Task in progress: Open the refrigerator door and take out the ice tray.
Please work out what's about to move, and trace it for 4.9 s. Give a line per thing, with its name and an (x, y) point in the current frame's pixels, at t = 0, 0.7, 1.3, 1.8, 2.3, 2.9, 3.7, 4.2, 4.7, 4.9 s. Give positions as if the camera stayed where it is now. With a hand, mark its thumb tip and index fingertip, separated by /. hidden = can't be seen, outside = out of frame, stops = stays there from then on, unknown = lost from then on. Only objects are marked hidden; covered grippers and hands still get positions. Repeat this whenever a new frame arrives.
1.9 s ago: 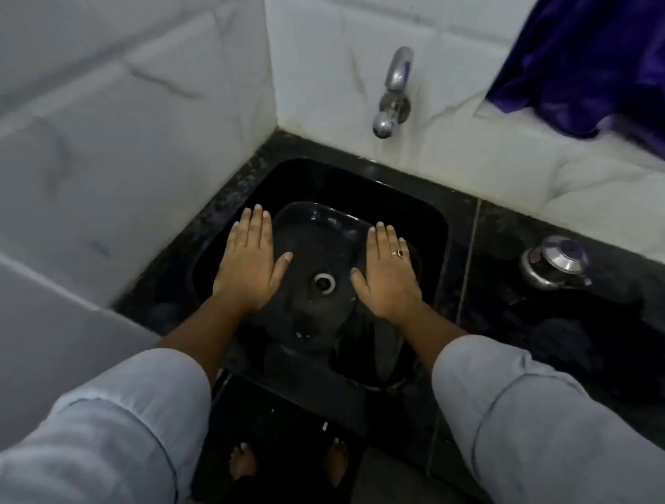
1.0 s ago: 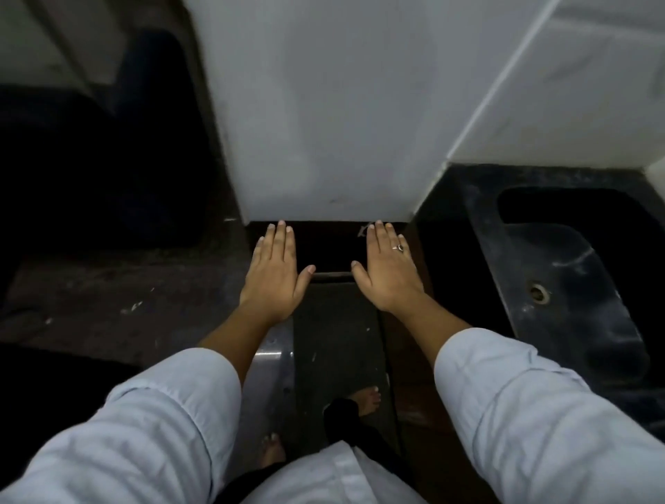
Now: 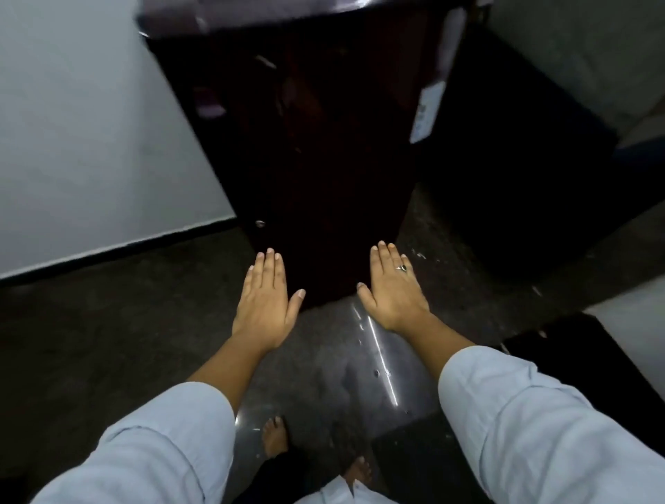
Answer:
maroon refrigerator door: (317, 140) (338, 151) (337, 152) (348, 196) (425, 244) (482, 241) (496, 204) stops
left hand: (300, 287)/(273, 256) (161, 63)/outside (157, 64)/(160, 2) (218, 138)/(254, 91) (469, 184)/(506, 116) outside (516, 196)/(518, 143) (311, 154)/(303, 123) (293, 120)/(280, 97) (293, 101)/(276, 74)
right hand: (360, 281)/(377, 247) (219, 99)/(220, 114) (217, 103)/(206, 123) (329, 188)/(313, 211) (571, 210)/(581, 157) outside (555, 198)/(597, 145) (360, 168)/(374, 137) (336, 122)/(345, 98) (327, 99)/(337, 75)

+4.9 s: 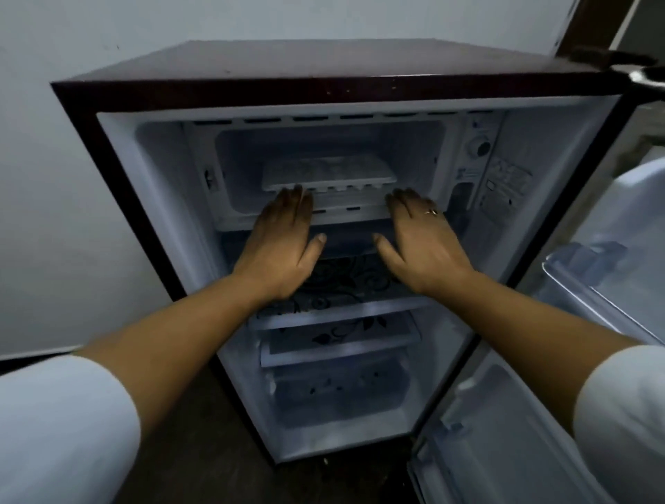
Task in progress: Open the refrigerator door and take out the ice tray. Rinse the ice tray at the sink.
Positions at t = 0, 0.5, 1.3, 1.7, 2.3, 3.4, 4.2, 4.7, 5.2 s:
white plastic ice tray: (328, 173) (328, 173) (330, 186) (337, 207) (338, 272) outside hidden hidden hidden
left hand: (322, 235)/(305, 193) (324, 193)/(277, 163) (270, 184)/(261, 168) (242, 201)/(255, 196) (205, 264)/(245, 260) outside unknown
right hand: (377, 236)/(395, 202) (356, 191)/(387, 169) (424, 160)/(401, 178) (431, 198)/(403, 203) (432, 246)/(420, 261) unknown

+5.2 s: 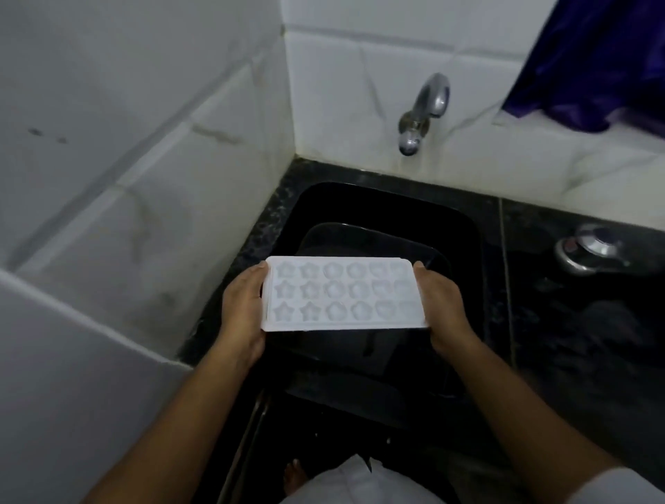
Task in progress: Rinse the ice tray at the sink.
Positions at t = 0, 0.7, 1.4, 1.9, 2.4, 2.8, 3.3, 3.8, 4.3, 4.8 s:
white plastic ice tray: (344, 294) (387, 262) (401, 212) (393, 211) (381, 227) (355, 223) (352, 223) (354, 226) stops
left hand: (270, 264)/(284, 268) (328, 235)/(333, 229) (337, 207)/(338, 224) (331, 211)/(338, 218) (330, 207)/(339, 208) (304, 201)/(318, 206) (302, 201)/(317, 205) (303, 204)/(317, 210) stops
right hand: (413, 265)/(401, 288) (462, 292)/(452, 268) (469, 216)/(465, 236) (457, 220)/(450, 223) (441, 233)/(439, 220) (420, 192)/(414, 197) (404, 134)/(400, 142) (411, 140)/(408, 152) (417, 220)/(405, 220) (415, 221)/(404, 221)

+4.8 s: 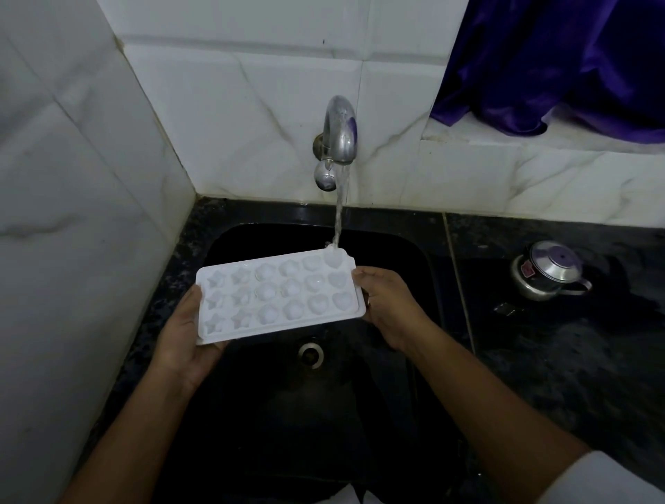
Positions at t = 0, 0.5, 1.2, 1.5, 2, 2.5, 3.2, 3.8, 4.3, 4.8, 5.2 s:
white plastic ice tray: (279, 295) (317, 288) (377, 291) (395, 283) (362, 268) (312, 265) (284, 256) (361, 245) (374, 271) (290, 287) (275, 301)
left hand: (203, 284)/(228, 280) (242, 270)/(268, 267) (305, 265)/(324, 267) (325, 256)/(341, 257) (293, 246)/(313, 248) (235, 249)/(265, 245) (207, 246)/(235, 243) (290, 228)/(315, 229) (305, 247)/(325, 250) (217, 278)/(237, 271) (196, 297)/(218, 289)
right hand: (351, 278)/(337, 281) (388, 280)/(375, 280) (452, 290)/(435, 289) (466, 282)/(451, 282) (435, 263)/(417, 262) (381, 256)/(366, 256) (350, 245)/(339, 246) (431, 241)/(418, 241) (444, 270)/(428, 269) (361, 251)/(349, 258) (328, 164)/(321, 174)

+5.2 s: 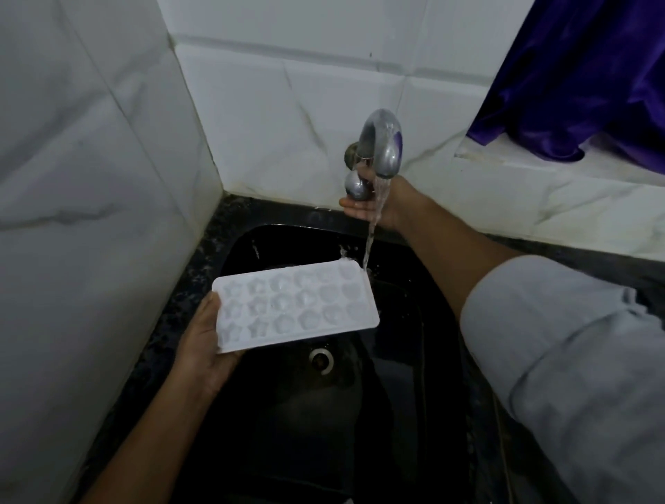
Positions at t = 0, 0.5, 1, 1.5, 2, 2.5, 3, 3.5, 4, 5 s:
white plastic ice tray: (295, 304) (292, 317) (312, 331) (302, 331) (302, 332) (305, 341) (306, 345) (305, 346) (307, 349) (301, 346)
left hand: (220, 293)/(240, 287) (210, 302)/(235, 299) (240, 295)/(269, 300) (231, 294)/(259, 297) (231, 296)/(260, 299) (235, 303)/(262, 305) (235, 309)/(262, 309) (233, 310)/(262, 309) (234, 314)/(266, 314) (230, 308)/(259, 307)
right hand: (360, 173)/(351, 182) (383, 260)/(373, 272) (388, 329)/(373, 332) (357, 337)/(374, 314) (349, 332)/(363, 318) (341, 332)/(363, 336) (348, 342)/(364, 333) (368, 346)/(370, 331) (366, 343)/(370, 340) (362, 335)/(357, 336)

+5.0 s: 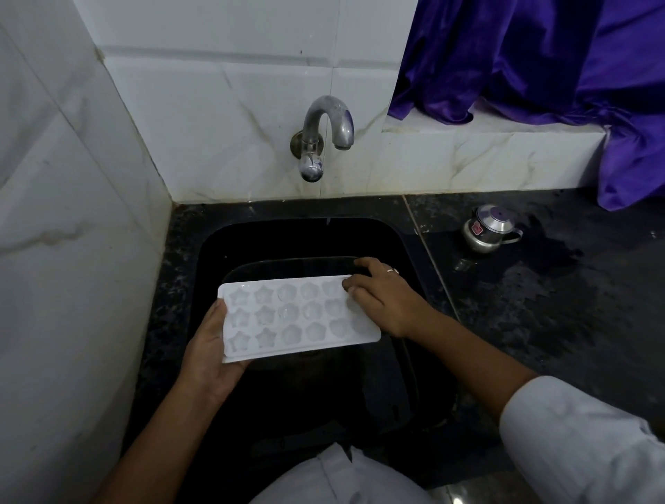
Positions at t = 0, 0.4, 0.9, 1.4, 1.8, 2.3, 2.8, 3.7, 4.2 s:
white plastic ice tray: (298, 317) (298, 313) (304, 313) (306, 313) (305, 312) (306, 316) (308, 315) (312, 317) (313, 317)
left hand: (225, 300)/(249, 295) (225, 299)/(249, 293) (232, 300)/(257, 295) (235, 302)/(259, 294) (235, 304)/(258, 295) (234, 305)/(260, 298) (233, 303)/(260, 296) (238, 304)/(264, 298) (239, 305)/(267, 298)
right hand: (351, 288)/(345, 294) (351, 285)/(344, 287) (359, 285)/(351, 286) (361, 275)/(355, 277) (358, 283)/(352, 279) (364, 289)/(356, 286) (364, 286)/(355, 285) (348, 294)/(342, 290) (348, 296)/(341, 292)

